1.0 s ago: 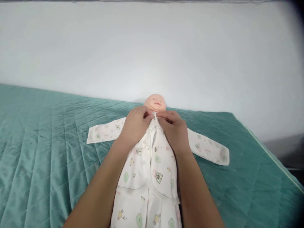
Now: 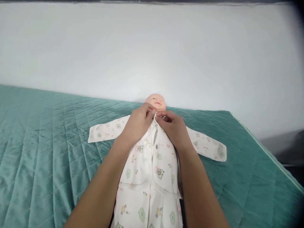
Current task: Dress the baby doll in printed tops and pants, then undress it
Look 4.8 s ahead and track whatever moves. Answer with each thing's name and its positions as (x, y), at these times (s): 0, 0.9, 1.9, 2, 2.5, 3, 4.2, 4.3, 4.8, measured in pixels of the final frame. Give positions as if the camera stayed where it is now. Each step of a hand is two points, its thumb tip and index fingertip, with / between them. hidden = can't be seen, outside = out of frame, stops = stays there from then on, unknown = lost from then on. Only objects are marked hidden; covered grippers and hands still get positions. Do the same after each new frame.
left hand: (153, 112)/(156, 111) (150, 117)/(157, 113) (147, 113)/(158, 113) (147, 113)/(158, 114) (147, 114)/(157, 114) (146, 114)/(155, 112) (157, 125)/(157, 128) stops
right hand: (157, 117)/(156, 117) (164, 118)/(158, 117) (166, 119)/(157, 117) (167, 119)/(159, 118) (165, 119)/(155, 119) (165, 122)/(153, 119) (163, 133)/(157, 130) (162, 133)/(156, 128) (161, 134)/(157, 126)

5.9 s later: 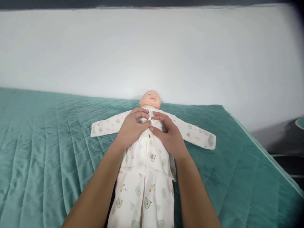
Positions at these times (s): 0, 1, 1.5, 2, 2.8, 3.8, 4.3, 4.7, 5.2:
right hand: (152, 127)/(152, 120) (152, 126)/(152, 122) (152, 125)/(152, 119) (152, 125)/(151, 119) (153, 125)/(147, 121) (154, 124)/(151, 128) (154, 124)/(151, 128) (151, 125)/(150, 132) (154, 123)/(149, 123)

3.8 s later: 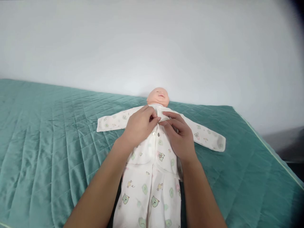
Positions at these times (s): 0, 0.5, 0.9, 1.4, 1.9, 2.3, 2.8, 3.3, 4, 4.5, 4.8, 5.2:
left hand: (157, 117)/(155, 121) (156, 120)/(156, 123) (156, 121)/(155, 122) (157, 117)/(154, 121) (158, 115)/(155, 120) (157, 116)/(157, 115) (155, 133)/(155, 135) (150, 134)/(152, 138) (157, 137)/(153, 139) (160, 136)/(154, 138) (157, 134)/(153, 137) (156, 135)/(155, 136)
right hand: (164, 122)/(160, 127) (163, 122)/(159, 127) (160, 123)/(159, 131) (163, 122)/(158, 121) (162, 122)/(156, 122) (167, 121)/(162, 119) (157, 135)/(167, 140) (157, 137)/(163, 142) (166, 135)/(168, 139) (160, 131)/(163, 139) (159, 130)/(161, 144) (157, 131)/(159, 140)

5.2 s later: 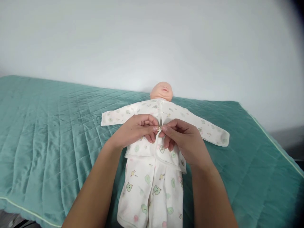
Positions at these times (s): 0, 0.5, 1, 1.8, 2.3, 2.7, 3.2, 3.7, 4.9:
left hand: (160, 128)/(159, 129) (164, 129)/(161, 132) (162, 128)/(161, 128) (162, 128)/(163, 128) (157, 130)/(162, 126) (159, 130)/(162, 128) (157, 130)/(160, 129) (159, 130)/(162, 122) (157, 118)/(163, 111)
right hand: (162, 124)/(163, 133) (164, 122)/(167, 130) (162, 123)/(168, 132) (164, 123)/(168, 132) (164, 123)/(168, 132) (163, 124)/(163, 127) (163, 123)/(163, 127) (164, 123)/(164, 127) (165, 121)/(164, 116)

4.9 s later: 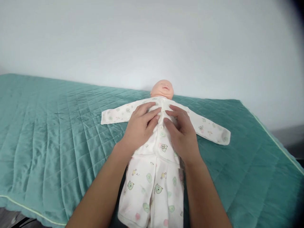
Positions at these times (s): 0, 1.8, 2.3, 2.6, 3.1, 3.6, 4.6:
left hand: (158, 116)/(164, 109) (160, 107)/(163, 99) (160, 109)/(164, 99) (159, 109)/(165, 100) (160, 109)/(164, 98) (159, 109)/(164, 99) (121, 121)/(125, 109)
right hand: (166, 120)/(165, 114) (163, 107)/(159, 104) unknown

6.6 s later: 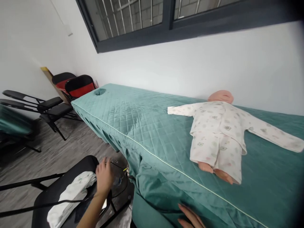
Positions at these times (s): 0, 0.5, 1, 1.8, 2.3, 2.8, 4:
bundle of white baby clothes with teal accents: (71, 197) hidden hidden (202, 165) (281, 182) outside outside

